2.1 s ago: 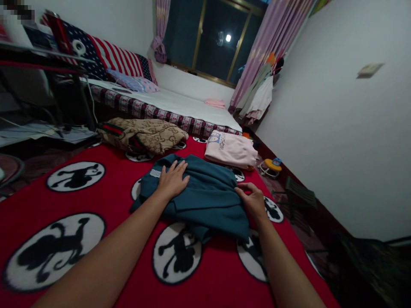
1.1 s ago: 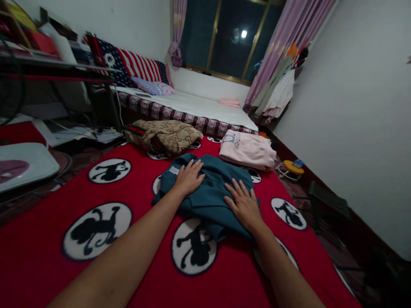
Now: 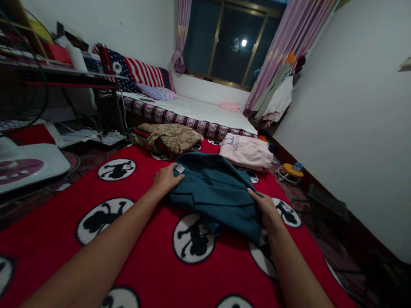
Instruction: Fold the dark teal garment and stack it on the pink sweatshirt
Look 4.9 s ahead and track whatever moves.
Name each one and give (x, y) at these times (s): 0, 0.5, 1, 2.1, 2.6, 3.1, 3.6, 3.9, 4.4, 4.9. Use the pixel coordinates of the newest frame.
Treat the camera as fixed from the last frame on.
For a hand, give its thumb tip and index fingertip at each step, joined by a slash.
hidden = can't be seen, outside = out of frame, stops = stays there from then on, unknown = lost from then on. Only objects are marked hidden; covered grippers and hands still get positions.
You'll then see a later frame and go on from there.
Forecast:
dark teal garment: (213, 190) (213, 188) (215, 185) (215, 193) (215, 181) (210, 185) (216, 183) (215, 185) (215, 185) (204, 185)
left hand: (182, 174)/(177, 165) (187, 175)/(184, 165) (199, 189)/(207, 186) (215, 177)/(218, 175) (215, 203)/(220, 190) (184, 187)/(184, 184) (195, 167)/(182, 150) (194, 160)/(187, 147) (194, 150)/(189, 133) (176, 158)/(173, 153)
right hand: (246, 189)/(246, 192) (244, 190)/(252, 186) (217, 221)/(215, 216) (228, 180)/(224, 170) (236, 176)/(227, 168) (228, 182)/(225, 168) (203, 202)/(199, 190) (194, 202)/(196, 178) (189, 184)/(194, 166) (208, 207)/(202, 204)

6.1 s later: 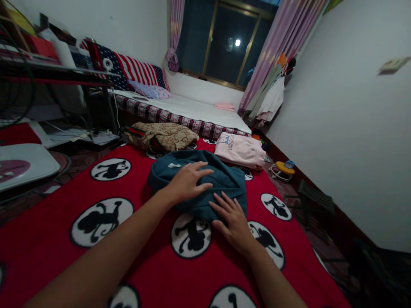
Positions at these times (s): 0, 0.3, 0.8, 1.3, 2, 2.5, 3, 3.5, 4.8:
dark teal garment: (205, 181) (203, 185) (201, 186) (208, 198) (236, 145) (240, 145) stops
beige patterned jacket: (162, 137) (162, 137) (162, 137) (162, 137) (162, 137) (162, 137) (162, 137) hidden (168, 217)
left hand: (208, 184)/(211, 173) (200, 181)/(197, 175) (171, 170)/(161, 160) (194, 181)/(190, 171) (222, 148)/(217, 139) (215, 167)/(210, 159) (182, 149)/(182, 147) unknown
right hand: (214, 221)/(209, 204) (240, 197)/(243, 188) (228, 187)/(231, 184) (238, 189)/(240, 175) (249, 149)/(256, 142) (224, 173)/(230, 167) (222, 187)/(224, 181) (223, 186)/(223, 182) (191, 229)/(189, 203)

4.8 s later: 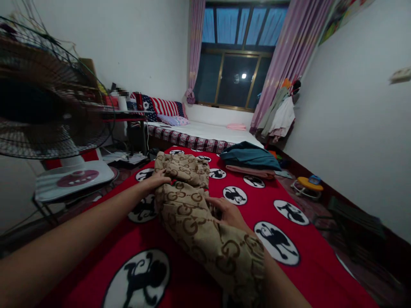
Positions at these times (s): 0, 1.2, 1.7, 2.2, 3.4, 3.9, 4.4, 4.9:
beige patterned jacket: (189, 210) (206, 225) (207, 224) (210, 192) (207, 208) (201, 208) (212, 207) (203, 227)
left hand: (170, 181)/(172, 171) (195, 196)/(191, 173) (192, 195)/(188, 180) unknown
right hand: (208, 214)/(206, 197) (233, 210)/(237, 201) (218, 182)/(219, 174) (238, 154)/(240, 146) (320, 233)/(314, 221) (224, 216)/(204, 209) (298, 220)/(294, 215) (270, 219)/(266, 221)

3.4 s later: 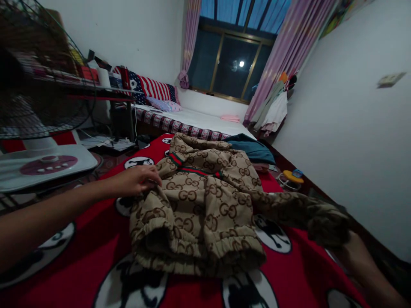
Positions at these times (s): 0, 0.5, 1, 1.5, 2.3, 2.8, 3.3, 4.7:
beige patterned jacket: (205, 201) (200, 201) (213, 201) (205, 221) (213, 218) (214, 216) (212, 215) (200, 209)
left hand: (158, 185)/(162, 187) (165, 233)/(178, 213) (154, 204)/(153, 204) (174, 213)/(176, 213) (212, 187)/(212, 176) (216, 194)/(216, 191) (214, 186)/(216, 188) (171, 134)/(166, 125)
right hand: (315, 226)/(310, 214) (224, 209)/(204, 202) (298, 214)/(295, 209) (274, 213)/(269, 216) (275, 180)/(275, 177) (252, 172)/(254, 172) (230, 170)/(228, 169) (234, 167)/(232, 155)

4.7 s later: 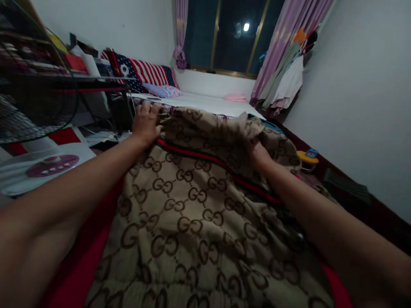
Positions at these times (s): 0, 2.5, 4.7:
beige patterned jacket: (205, 205) (222, 206) (228, 194)
left hand: (165, 127)/(159, 116) (216, 182)/(215, 171) (180, 143)/(180, 139)
right hand: (241, 157)/(238, 144) (271, 173)/(269, 172) (295, 142)/(288, 149)

